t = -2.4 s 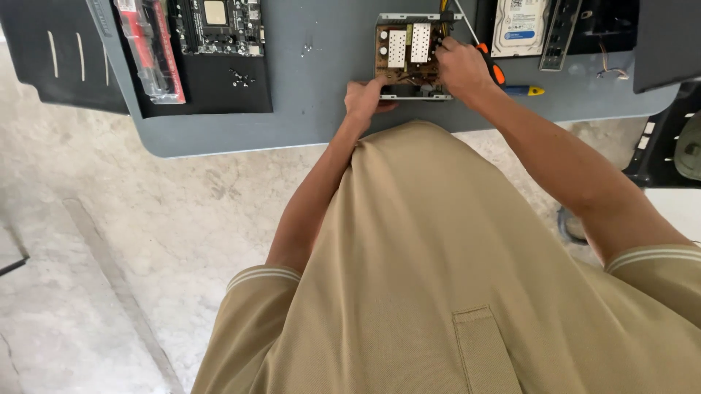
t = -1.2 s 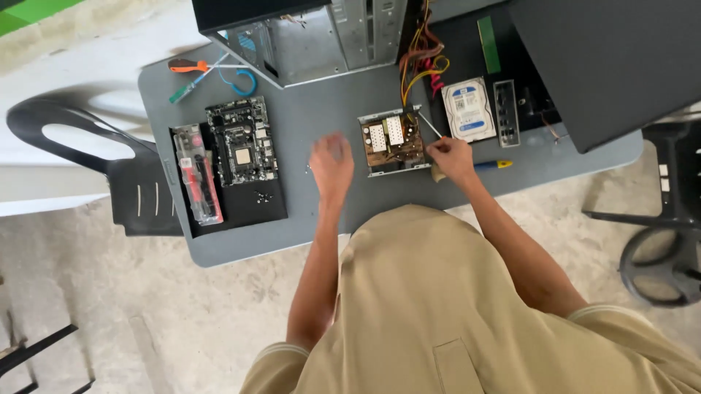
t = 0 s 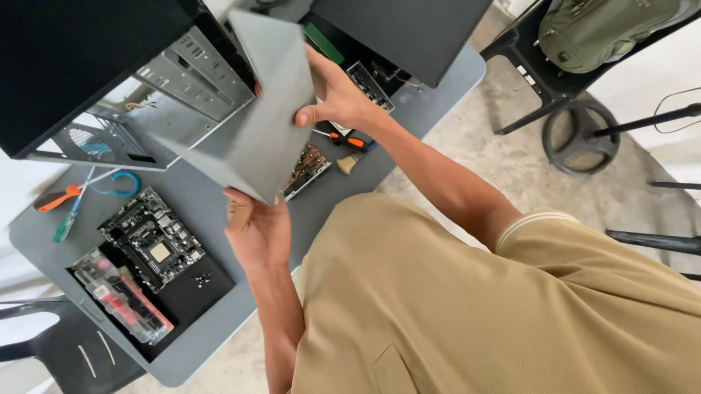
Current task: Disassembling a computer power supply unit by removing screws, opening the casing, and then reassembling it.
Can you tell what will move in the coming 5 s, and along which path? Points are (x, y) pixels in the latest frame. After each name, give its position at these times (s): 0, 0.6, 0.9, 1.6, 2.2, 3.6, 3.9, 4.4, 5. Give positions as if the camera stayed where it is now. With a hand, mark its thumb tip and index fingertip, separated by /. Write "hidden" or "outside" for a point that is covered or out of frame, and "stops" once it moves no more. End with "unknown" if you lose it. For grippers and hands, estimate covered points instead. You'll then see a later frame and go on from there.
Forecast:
gray metal power supply cover: (257, 115) (311, 186) (320, 190) (287, 159) (285, 164) (277, 187) (290, 178) (289, 150) (288, 155)
left hand: (233, 186)/(235, 172) (293, 194)/(289, 186) (296, 194)/(287, 197) (259, 163)/(265, 167) (261, 169)/(269, 172) (229, 173)/(232, 180) (251, 183)/(248, 176) (260, 182)/(261, 176) (265, 161)/(258, 167)
right hand: (301, 118)/(270, 42) (318, 163)/(324, 156) (327, 168)/(339, 161) (297, 136)/(319, 135) (296, 141)/(310, 145) (240, 174)/(236, 156) (253, 131)/(254, 145) (298, 133)/(289, 115) (295, 141)/(292, 131)

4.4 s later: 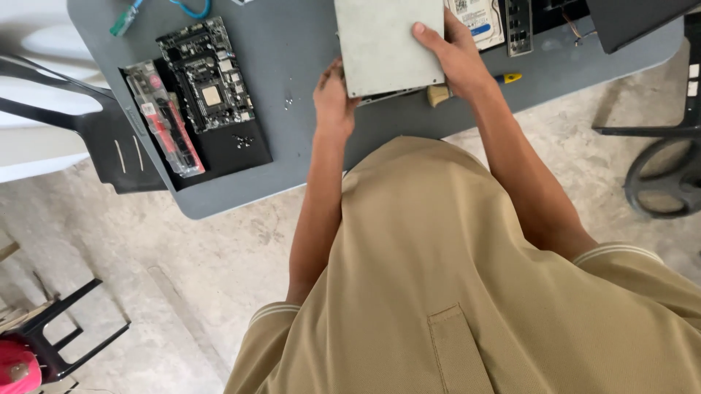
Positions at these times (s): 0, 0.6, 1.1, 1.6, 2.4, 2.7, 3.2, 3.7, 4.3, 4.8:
power supply unit base with circuit board and wires: (392, 94) (392, 94) (392, 94) (392, 94) (392, 94) (392, 94) outside (364, 14) (357, 22) (360, 23)
gray metal power supply cover: (391, 44) (387, 49) (385, 58) (388, 59) (390, 60) (389, 56) (387, 43) (372, 60) (364, 63) (366, 65)
left hand: (340, 67)/(342, 59) (362, 47)/(344, 47) (361, 57)/(352, 57) (363, 58)/(357, 60) (367, 55)/(357, 55) (366, 48)/(356, 50) (360, 27)/(353, 39) (347, 40)/(340, 48) (340, 41)/(337, 49) (345, 54)/(329, 59)
right hand: (419, 31)/outside (406, 38)/(404, 21) (400, 50)/(404, 30) (402, 50)/(413, 48) (406, 50)/(410, 53) (407, 44)/(408, 43) (407, 22)/(408, 26) (393, 52)/(398, 47) (388, 51)/(395, 49) (391, 41)/(398, 36)

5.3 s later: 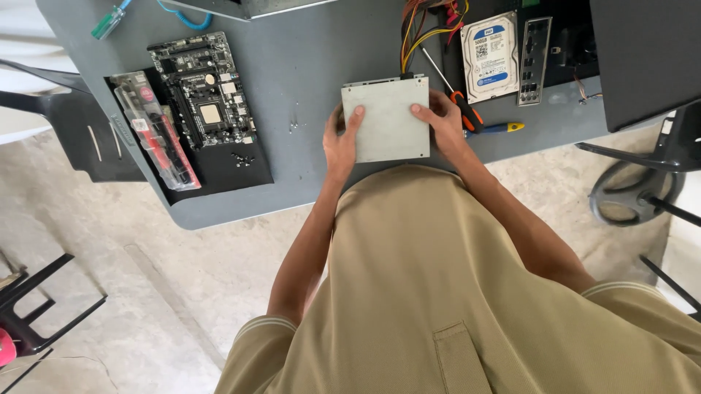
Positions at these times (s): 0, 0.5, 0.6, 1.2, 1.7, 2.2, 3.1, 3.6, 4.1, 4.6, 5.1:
power supply unit base with circuit board and wires: (384, 82) hidden hidden hidden (391, 117) stops
left hand: (358, 108)/(348, 102) (365, 112)/(367, 118) (362, 111)/(361, 117) (365, 111)/(365, 120) (367, 114)/(361, 114) (367, 115)/(358, 116) (364, 113)/(352, 115) (415, 84)/(408, 63) (411, 86)/(408, 69) (409, 87)/(408, 69) (402, 81)/(405, 71)
right hand: (412, 105)/(416, 90) (420, 108)/(423, 94) (417, 105)/(420, 96) (414, 104)/(413, 98) (416, 107)/(419, 95) (418, 111)/(417, 104) (419, 106)/(419, 99) (414, 87)/(427, 72) (411, 90)/(419, 74) (412, 88)/(419, 76) (408, 86)/(434, 36)

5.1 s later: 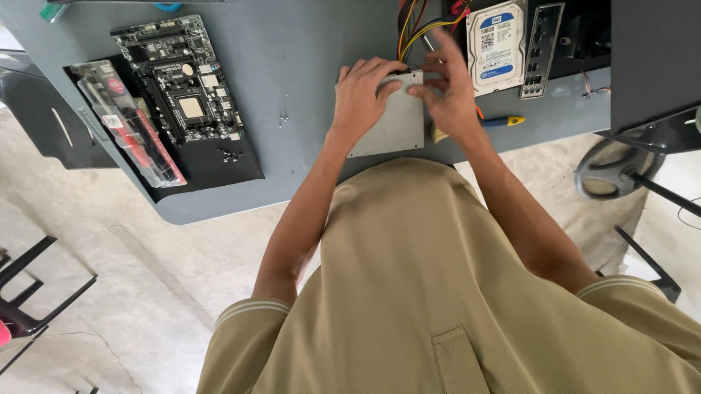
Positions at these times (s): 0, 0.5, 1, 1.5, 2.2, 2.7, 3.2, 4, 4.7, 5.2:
power supply unit base with circuit board and wires: (383, 113) (384, 119) (385, 117) (387, 151) (389, 154) (382, 152) (383, 144) (389, 144) (388, 139) (388, 132)
gray metal power supply cover: (383, 113) (384, 120) (385, 119) (383, 151) (389, 156) (382, 153) (384, 145) (389, 145) (389, 141) (388, 134)
left hand: (400, 80)/(403, 68) (409, 84)/(403, 70) (375, 112)/(340, 92) (363, 145)/(352, 123) (380, 151)/(359, 126) (374, 140)/(332, 108) (376, 134)/(335, 103) (370, 121)/(354, 91) (378, 115)/(366, 104) (378, 108)/(363, 94)
right hand: (407, 87)/(437, 33) (410, 82)/(413, 70) (417, 92)/(424, 60) (397, 157)/(407, 119) (414, 153)/(407, 132) (416, 128)/(411, 107) (413, 114)/(413, 104) (420, 115)/(414, 92) (411, 104)/(411, 89) (403, 103)/(428, 62)

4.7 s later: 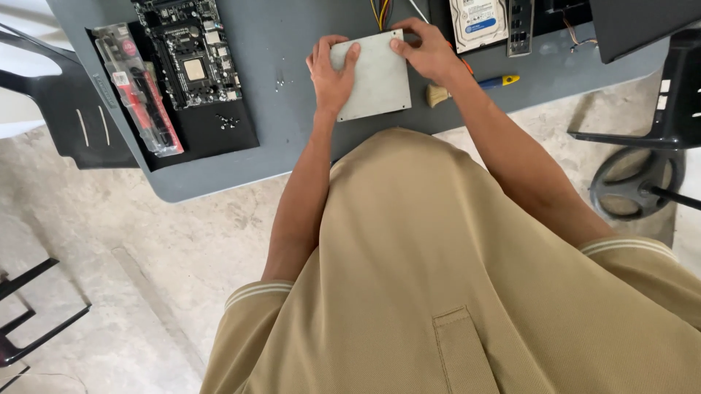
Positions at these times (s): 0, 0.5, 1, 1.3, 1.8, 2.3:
small silver screw: hidden hidden hidden hidden (266, 94) (346, 50)
left hand: (356, 46)/(346, 42) (357, 39)/(343, 32) (329, 45)/(326, 27) (276, 87)/(267, 83) (265, 91)/(269, 88) (347, 55)/(338, 38)
right hand: (390, 39)/(390, 30) (383, 44)/outside (360, 73)/(351, 38) (360, 73)/(349, 39) (403, 49)/(397, 20) (465, 62)/(466, 42)

